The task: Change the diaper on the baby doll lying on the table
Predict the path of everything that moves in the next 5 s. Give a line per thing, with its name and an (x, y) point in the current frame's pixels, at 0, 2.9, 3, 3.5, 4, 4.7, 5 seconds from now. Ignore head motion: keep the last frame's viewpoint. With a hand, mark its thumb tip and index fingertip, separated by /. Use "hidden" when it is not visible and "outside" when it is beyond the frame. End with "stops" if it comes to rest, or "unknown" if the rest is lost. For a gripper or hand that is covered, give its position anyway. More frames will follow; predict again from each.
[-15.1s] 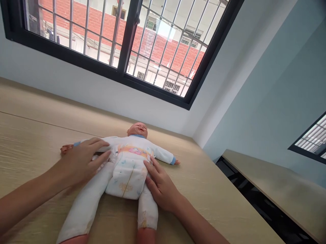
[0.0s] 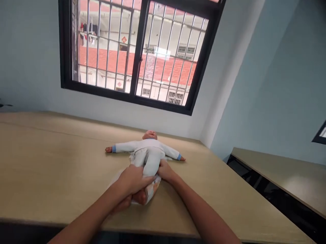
white patterned diaper: (150, 183) (150, 166) (149, 165) (149, 164) (148, 164) (146, 168) (146, 168)
right hand: (149, 170)/(148, 166) (156, 156)/(160, 158) (158, 155)/(161, 157) (168, 153)/(167, 159) (174, 157)/(175, 161) (170, 164)/(169, 165) (169, 165)/(168, 164)

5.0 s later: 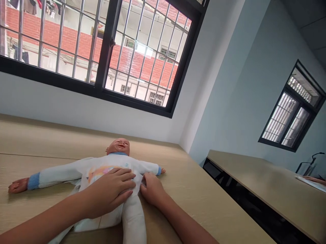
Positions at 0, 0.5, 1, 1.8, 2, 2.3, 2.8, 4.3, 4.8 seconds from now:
left hand: (132, 190)/(136, 191) (131, 190)/(135, 193) (134, 189)/(138, 188) (133, 186)/(136, 180) (133, 185)/(137, 176) (133, 186)/(137, 172) (128, 173)/(130, 169) unknown
right hand: (142, 184)/(142, 183) (141, 183)/(143, 185) (140, 188)/(144, 188) (138, 179)/(144, 180) (135, 175)/(141, 177) (133, 181)/(134, 178) (128, 179)/(124, 183) (96, 164)/(103, 157) (97, 163)/(104, 157)

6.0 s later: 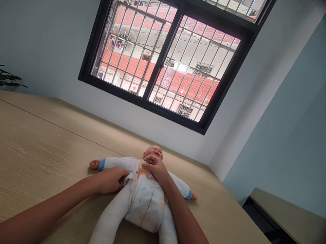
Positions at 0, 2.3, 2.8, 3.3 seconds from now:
left hand: (119, 185)/(120, 184) (124, 186)/(129, 185) unknown
right hand: (141, 165)/(144, 162) (138, 167)/(139, 168) stops

